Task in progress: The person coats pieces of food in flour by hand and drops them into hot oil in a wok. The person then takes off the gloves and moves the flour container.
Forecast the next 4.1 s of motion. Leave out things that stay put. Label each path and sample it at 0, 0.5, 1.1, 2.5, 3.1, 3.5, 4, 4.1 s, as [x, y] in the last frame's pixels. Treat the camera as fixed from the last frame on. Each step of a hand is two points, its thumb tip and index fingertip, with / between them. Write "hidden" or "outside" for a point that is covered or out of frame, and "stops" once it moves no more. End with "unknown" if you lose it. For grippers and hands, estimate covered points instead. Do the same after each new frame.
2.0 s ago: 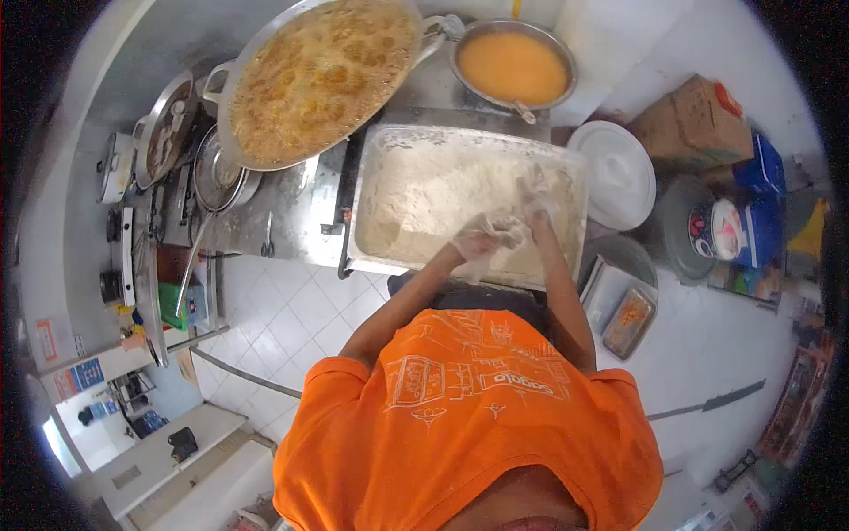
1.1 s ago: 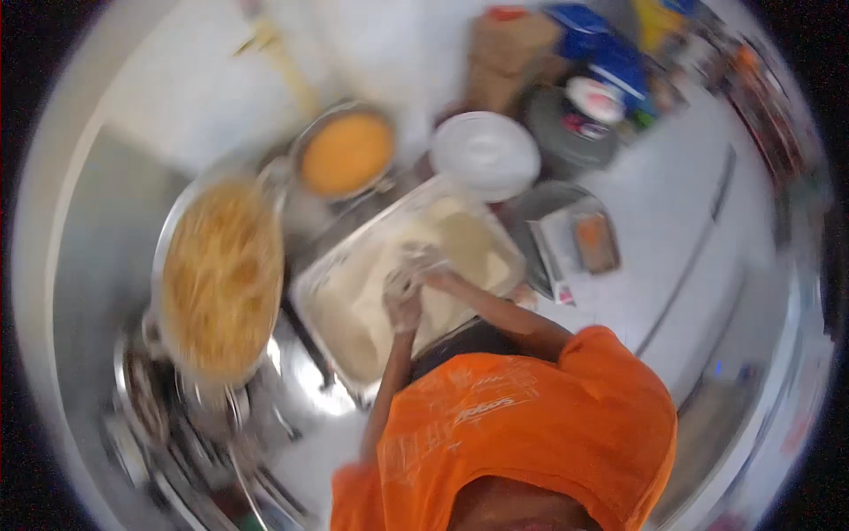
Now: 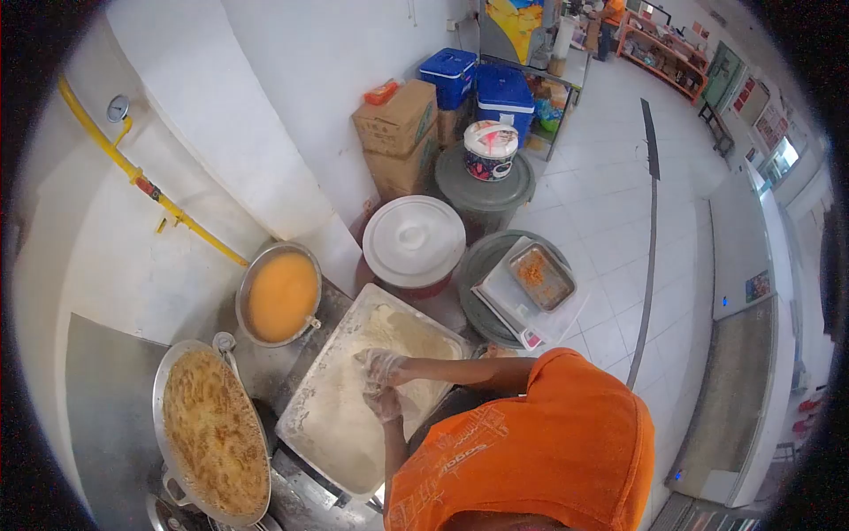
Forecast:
left hand: [391, 379]/[382, 369] [384, 384]/[380, 382] [418, 363]/[409, 352] [368, 427]/[360, 410] [408, 414]/[401, 407] [409, 410]/[401, 404] [387, 402]/[377, 394] [393, 410]/[379, 401]
right hand: [367, 375]/[364, 373] [403, 372]/[395, 370] [427, 350]/[418, 347] [638, 353]/[636, 340] [677, 272]/[672, 267] [660, 309]/[658, 307] [559, 441]/[556, 445] [576, 405]/[574, 408]

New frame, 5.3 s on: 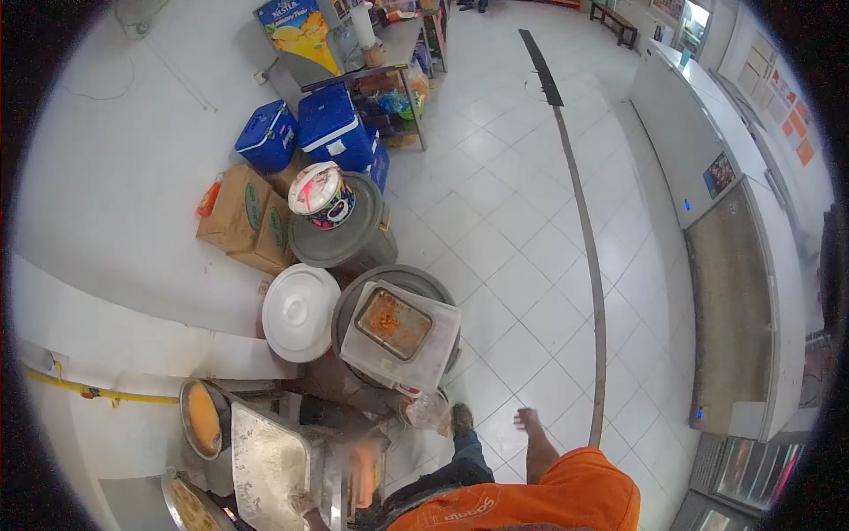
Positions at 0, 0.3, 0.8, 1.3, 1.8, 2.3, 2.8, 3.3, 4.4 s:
left hand: [306, 493]/[298, 490] [307, 491]/[300, 487] [309, 486]/[300, 485] [302, 505]/[287, 497] [278, 522]/[273, 518] outside/[278, 525] [286, 529]/[282, 524] outside/[266, 526] outside
right hand: [522, 407]/[516, 410] [524, 355]/[523, 353] [499, 420]/[495, 420] [457, 471]/[460, 468] outside/[283, 523] [270, 502]/[264, 494] [264, 522]/[259, 513] outside outside/[265, 529]

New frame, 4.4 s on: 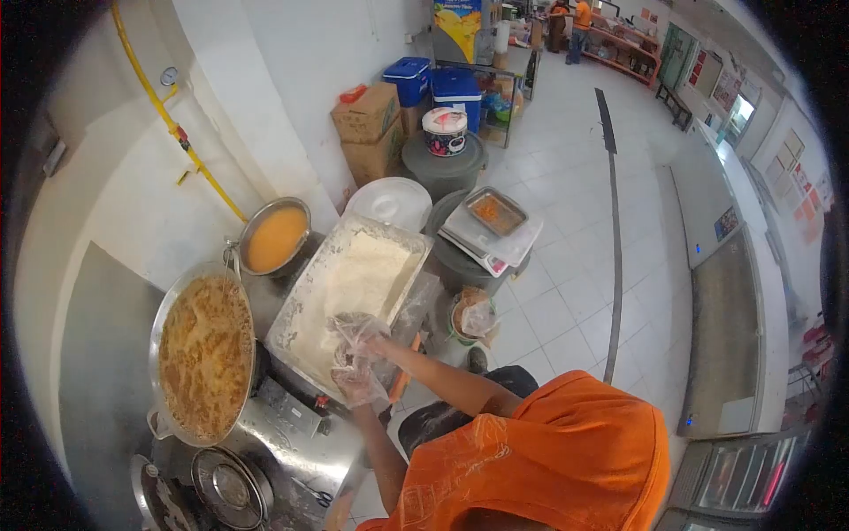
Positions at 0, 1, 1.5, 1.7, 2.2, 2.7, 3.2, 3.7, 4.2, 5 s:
left hand: [360, 357]/[349, 347] [314, 349]/[313, 345] [338, 321]/[322, 314] [364, 336]/[351, 330] [353, 351]/[355, 350] [354, 322]/[348, 322] [329, 305]/[327, 301] [328, 266]/[328, 263] [328, 273]/[326, 273] [315, 304]/[314, 302]
right hand: [347, 336]/[334, 322] [356, 270]/[355, 270] [352, 286]/[352, 285] [359, 292]/[360, 291] [395, 293]/[396, 292] [371, 321]/[366, 324] [349, 300]/[342, 301] [350, 305]/[344, 305] [325, 271]/[320, 270] [331, 280]/[317, 268]

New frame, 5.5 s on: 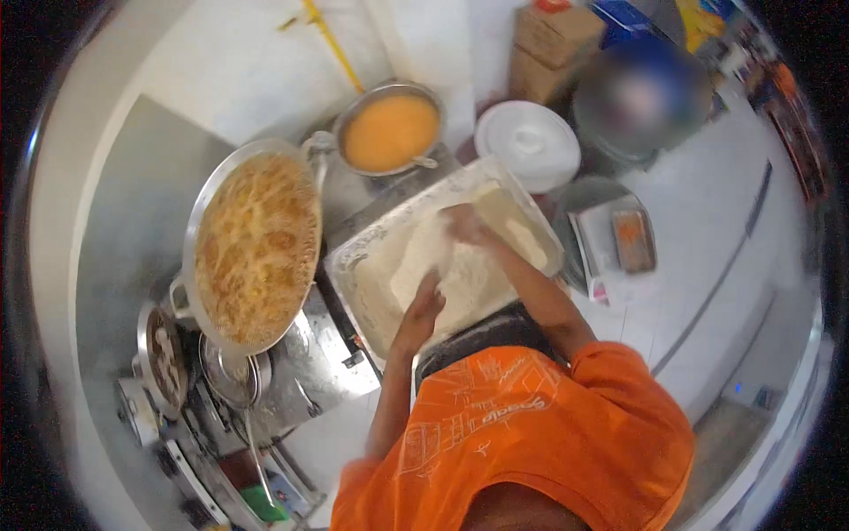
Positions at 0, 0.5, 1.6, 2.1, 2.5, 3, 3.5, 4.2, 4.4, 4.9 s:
rectangular plastic flour container: [444, 263] [444, 263] [444, 263] [444, 263] [444, 263] [444, 263] [449, 266] [454, 266] [473, 287] [512, 333]
crumpled clear plastic gloves: [440, 242] [410, 273] [577, 381] hidden hidden hidden hidden hidden hidden hidden
left hand: [438, 300]/[431, 280] [409, 288]/[403, 264] [433, 433]/[440, 420] [441, 421]/[443, 408] [408, 395]/[405, 382] [357, 332]/[336, 326] [371, 333]/[368, 334] [384, 341]/[370, 330] [408, 373]/[393, 355] [449, 416]/[425, 394]
right hand: [453, 228]/[447, 212] [425, 266]/[414, 240] [573, 381]/[581, 367] [602, 322]/[610, 311] [606, 387]/[608, 380] [575, 329]/[570, 321] [494, 299]/[503, 293] [495, 299]/[491, 293] [511, 316]/[506, 309] [551, 353]/[544, 345]

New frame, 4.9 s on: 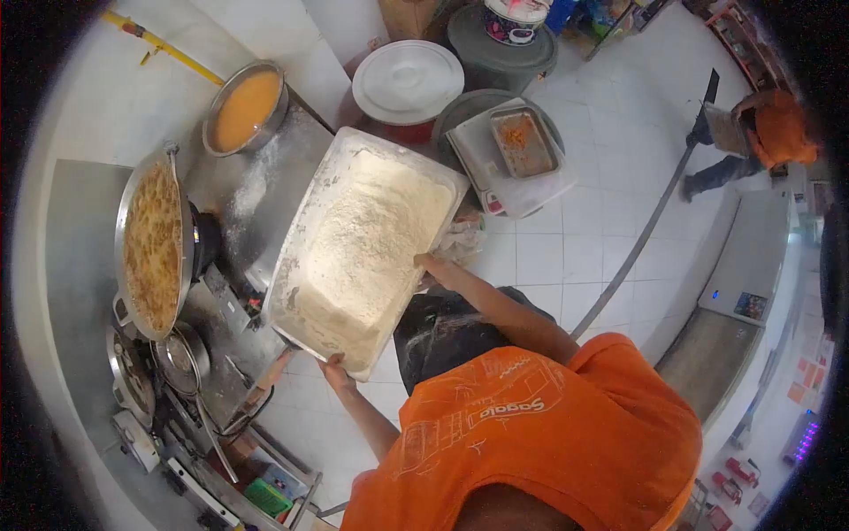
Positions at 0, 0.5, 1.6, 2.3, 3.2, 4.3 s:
rectangular plastic flour container: [365, 250] [370, 211] [402, 80] [403, 89] [401, 96] [401, 96]
left hand: [343, 357]/[317, 340] [365, 321]/[333, 307] [407, 117]/[385, 113] [395, 131]/[390, 135] [427, 305]/[426, 301] [264, 338]/[267, 343]
right hand: [415, 260]/[411, 256] [409, 232]/[422, 208] [436, 80]/[437, 71] [429, 74]/[435, 65] [505, 256]/[497, 246] [508, 272]/[507, 272]

